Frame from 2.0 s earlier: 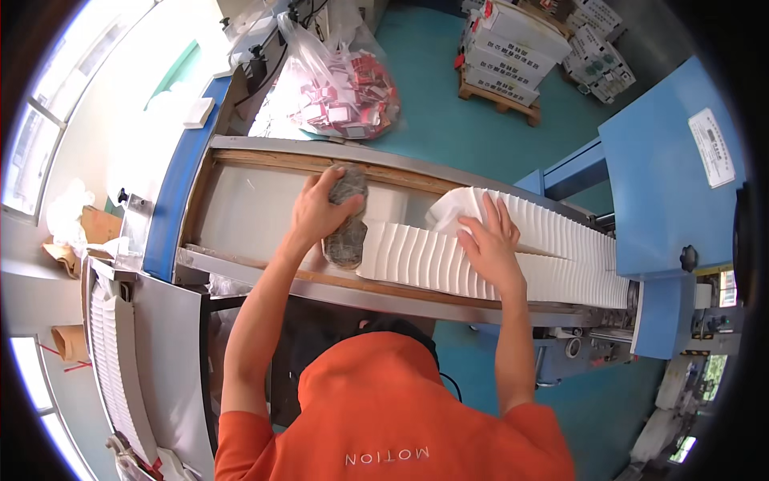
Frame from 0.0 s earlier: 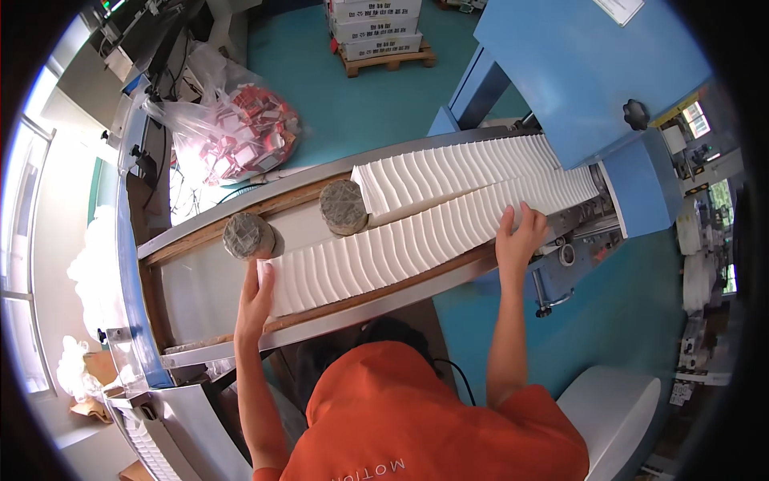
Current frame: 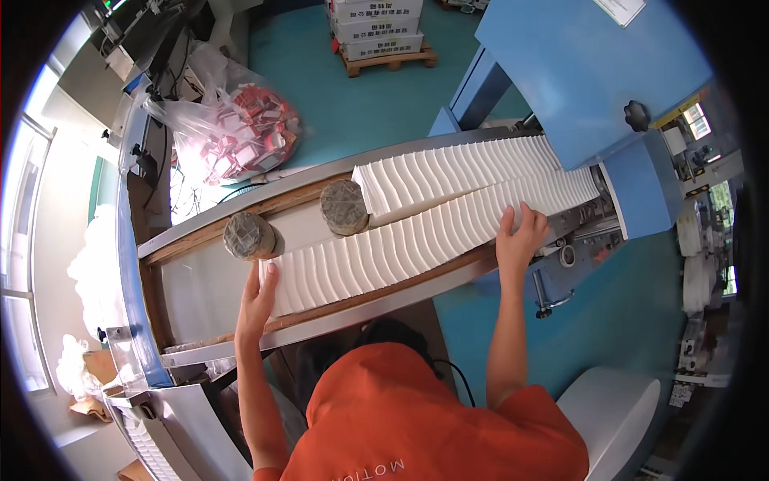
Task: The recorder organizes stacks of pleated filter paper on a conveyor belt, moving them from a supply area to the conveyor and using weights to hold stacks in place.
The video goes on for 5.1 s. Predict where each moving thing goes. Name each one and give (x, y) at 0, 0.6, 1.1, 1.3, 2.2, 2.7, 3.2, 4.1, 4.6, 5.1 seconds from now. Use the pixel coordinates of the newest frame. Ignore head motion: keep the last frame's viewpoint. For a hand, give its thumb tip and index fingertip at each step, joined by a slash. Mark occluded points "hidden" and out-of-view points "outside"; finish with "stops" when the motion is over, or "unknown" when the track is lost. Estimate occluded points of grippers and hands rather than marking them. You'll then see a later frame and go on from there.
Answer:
tape-wrapped cylindrical weight: (249, 236) (249, 236) (249, 236) (249, 236) (249, 236) (249, 236) (261, 245) (429, 235) hidden hidden
long row of folded white paper: (390, 250) (379, 254) (314, 273) (302, 277) (254, 466) (245, 466) (228, 464) (229, 459) (234, 452) (229, 449)
left hand: (266, 268)/(269, 256) (269, 288)/(268, 280) (211, 293)/(204, 289) (227, 295)/(214, 283) outside (281, 473)/(286, 467) (270, 461)/(256, 462) (274, 455)/(257, 457) (278, 466)/(287, 456) (182, 456)/(180, 465)
right hand: (510, 211)/(527, 203) (513, 201)/(519, 205) (413, 237)/(435, 222) (369, 261)/(396, 227) (204, 462)/(190, 450) (204, 441)/(191, 434) (264, 262)/(256, 229) (259, 384)/(260, 355) (252, 450)/(268, 425) (248, 435)/(264, 416)

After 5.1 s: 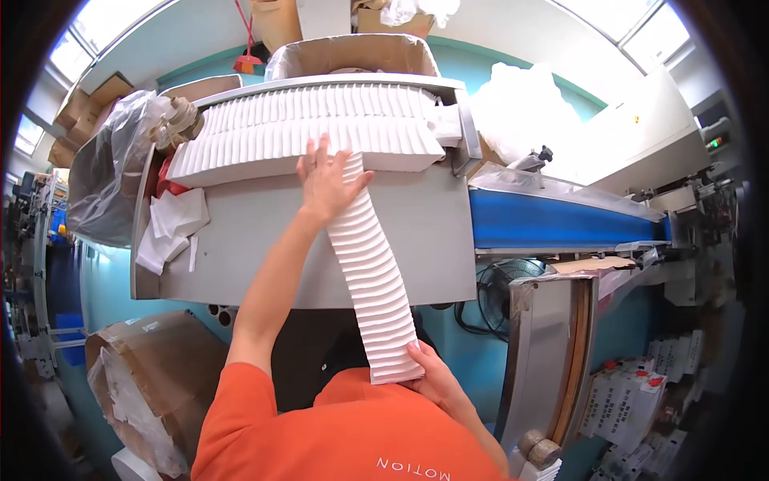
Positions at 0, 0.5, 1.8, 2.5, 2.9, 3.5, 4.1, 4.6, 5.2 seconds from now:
long row of folded white paper: (367, 267) (348, 264) (357, 242) (355, 240) (342, 238) (347, 232) (348, 232) (344, 237) (335, 240)
small white paper bundle: hidden hidden hidden (509, 180) (509, 177) (641, 183) stops
small white paper bundle: hidden hidden hidden hidden hidden (463, 200) (461, 229) (470, 228) (458, 229)
left hand: (367, 176)/(343, 151) (253, 238)/(221, 248) (245, 233)/(212, 231) unknown
right hand: (412, 343)/(408, 340) (441, 256)/(464, 240) (459, 224)/(445, 230) (481, 229)/(475, 226) (464, 224)/(461, 223) (473, 205)/(470, 208) (457, 213)/(461, 205) (478, 215)/(482, 199) (454, 215)/(446, 222)

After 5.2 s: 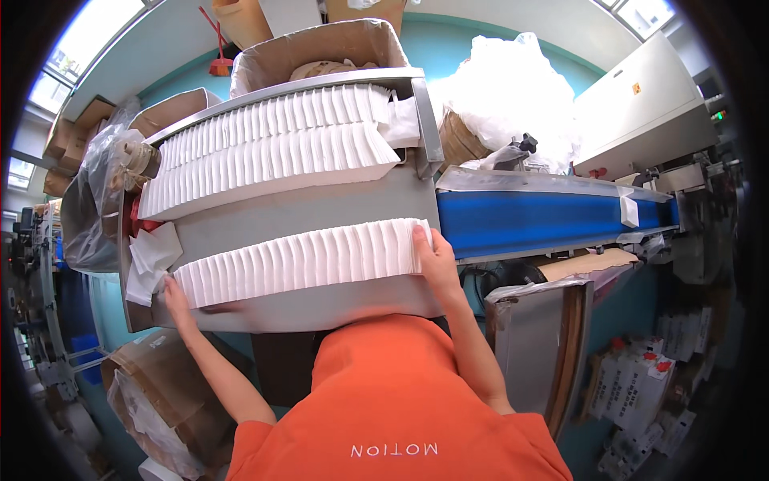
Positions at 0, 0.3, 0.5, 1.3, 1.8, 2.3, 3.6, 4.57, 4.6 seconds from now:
long row of folded white paper: (300, 260) (302, 259) (306, 257) (310, 258) (315, 254) (321, 248) (340, 243) (339, 251) (340, 251)
small white paper bundle: (422, 244) (442, 241) (473, 215) (473, 215) (473, 215) (473, 215) (473, 215) hidden hidden
small white paper bundle: hidden hidden hidden hidden (444, 230) (655, 208) stops
small white paper bundle: hidden hidden hidden hidden hidden (431, 252) (649, 204) stops
left hand: (169, 273)/(179, 275) (165, 272)/(178, 277) (165, 268)/(181, 273) (176, 262)/(190, 257) (203, 254)/(206, 249) (233, 242)/(205, 233) (266, 240)/(235, 223) (279, 244)/(242, 224) (279, 243)/(242, 223)
right hand: (417, 229)/(413, 234) (441, 244)/(435, 240) (419, 234)/(421, 236) (424, 237)/(422, 235) (439, 246)/(433, 242) (434, 249)/(427, 246) (428, 228)/(426, 227) (422, 236)/(420, 236) (421, 236)/(415, 236)

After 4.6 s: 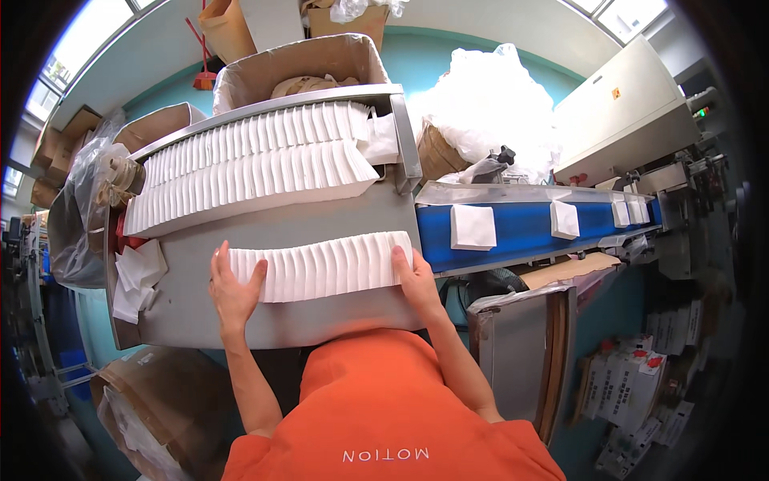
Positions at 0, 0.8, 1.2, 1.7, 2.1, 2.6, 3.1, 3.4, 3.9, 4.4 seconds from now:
long row of folded white paper: (321, 269) (318, 271) (325, 269) (328, 272) (332, 271) (330, 272) (336, 269) (331, 271) (340, 270) (342, 270)
small white paper bundle: hidden (405, 273) (602, 215) (602, 215) (602, 215) (602, 215) (602, 215) (602, 215) hidden hidden
small white paper bundle: hidden hidden hidden hidden (427, 237) (558, 218) stops
small white paper bundle: hidden hidden hidden hidden hidden (408, 277) (455, 227) stops
small white paper bundle: hidden hidden hidden hidden hidden hidden hidden (397, 277) (619, 224) (619, 224)
left hand: (260, 264)/(223, 244) (268, 263)/(227, 243) (276, 262)/(235, 241) unknown
right hand: (400, 251)/(394, 251) (407, 266)/(404, 260) (397, 253)/(387, 252) (390, 253)/(391, 251) (422, 252)/(416, 252) (400, 275)/(394, 278) (396, 250)/(396, 250) (402, 271)/(395, 267) (398, 259)/(385, 258) (390, 257)/(392, 252)

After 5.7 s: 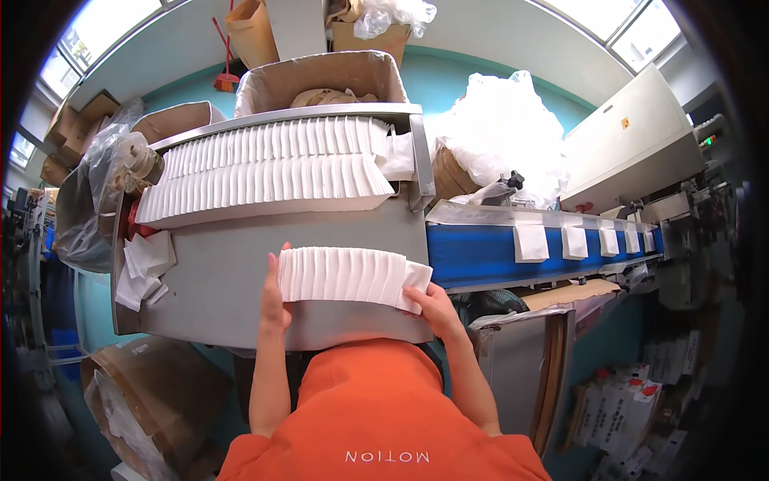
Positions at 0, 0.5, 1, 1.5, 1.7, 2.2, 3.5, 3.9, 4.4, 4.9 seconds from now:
long row of folded white paper: (345, 274) (351, 266) (363, 270) (348, 274) (352, 273) (350, 273) (386, 273) (370, 273) (386, 274) (372, 269)
small white paper bundle: (416, 285) (564, 240) (564, 240) (564, 240) (564, 240) (564, 240) hidden hidden hidden hidden
small white paper bundle: hidden hidden hidden (424, 262) (612, 241) (612, 241) (612, 241) (612, 241) (612, 241) hidden
small white paper bundle: hidden hidden hidden hidden hidden (424, 260) (617, 244) stops
small white paper bundle: hidden hidden hidden hidden hidden hidden (445, 246) (550, 246) stops
small white paper bundle: hidden hidden hidden hidden hidden hidden hidden (403, 285) (419, 275) (424, 263)
left hand: (274, 254)/(288, 245) (279, 254)/(295, 240) (298, 254)/(309, 249) (286, 261)/(294, 267) (285, 259)/(294, 266) (335, 267)/(304, 246) (389, 293)/(355, 243) (383, 289)/(354, 243) (395, 297)/(369, 247) (382, 286)/(360, 242)
right hand: (406, 290)/(402, 285) (406, 262)/(395, 261) (412, 255)/(407, 256) (422, 271)/(415, 270) (403, 262)/(405, 262) (427, 268)/(418, 269) (422, 261)/(412, 264) (403, 286)/(392, 287) (417, 279)/(420, 282) (429, 272)/(423, 268)

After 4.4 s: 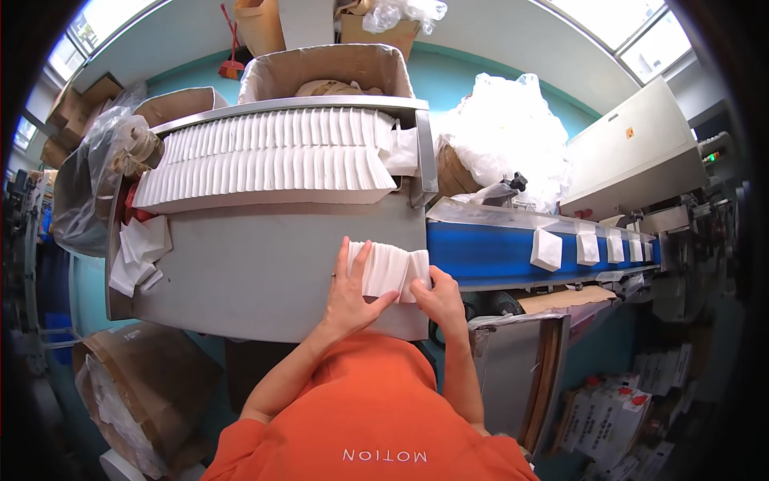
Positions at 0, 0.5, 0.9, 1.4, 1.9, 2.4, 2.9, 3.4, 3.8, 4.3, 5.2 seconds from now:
tape-wrapped cylindrical weight: hidden hidden hidden hidden hidden hidden (512, 447) (512, 447) (512, 447) (508, 446) (483, 452)
long row of folded white paper: (383, 271) (370, 265) (383, 267) (387, 264) (392, 265) (394, 256) hidden hidden hidden hidden hidden
long row of folded white paper: hidden hidden hidden hidden hidden hidden outside outside outside outside (523, 455)
small white paper bundle: (417, 273) (423, 261) (489, 245) (489, 245) (489, 245) (489, 245) (489, 245) hidden hidden hidden hidden
small white paper bundle: hidden hidden hidden hidden hidden (433, 243) (573, 237) (573, 237) hidden hidden hidden
left hand: (392, 294)/(368, 242) (379, 283)/(359, 236) (387, 285)/(353, 238) (393, 286)/(369, 248) (393, 285)/(375, 250) (394, 289)/(380, 258) (373, 311)/(370, 283) (415, 318)/(418, 294) (480, 455)/(510, 453) (487, 451)/(525, 436) (537, 422)/(543, 392)
right hand: (414, 277)/(417, 280) (427, 270)/(420, 266) (402, 262)/(392, 261) (397, 264)/(396, 262) (398, 262)/(396, 262) (431, 258)/(417, 257) (444, 259)/(425, 258) (408, 387)/(408, 382) outside outside outside/(515, 477)

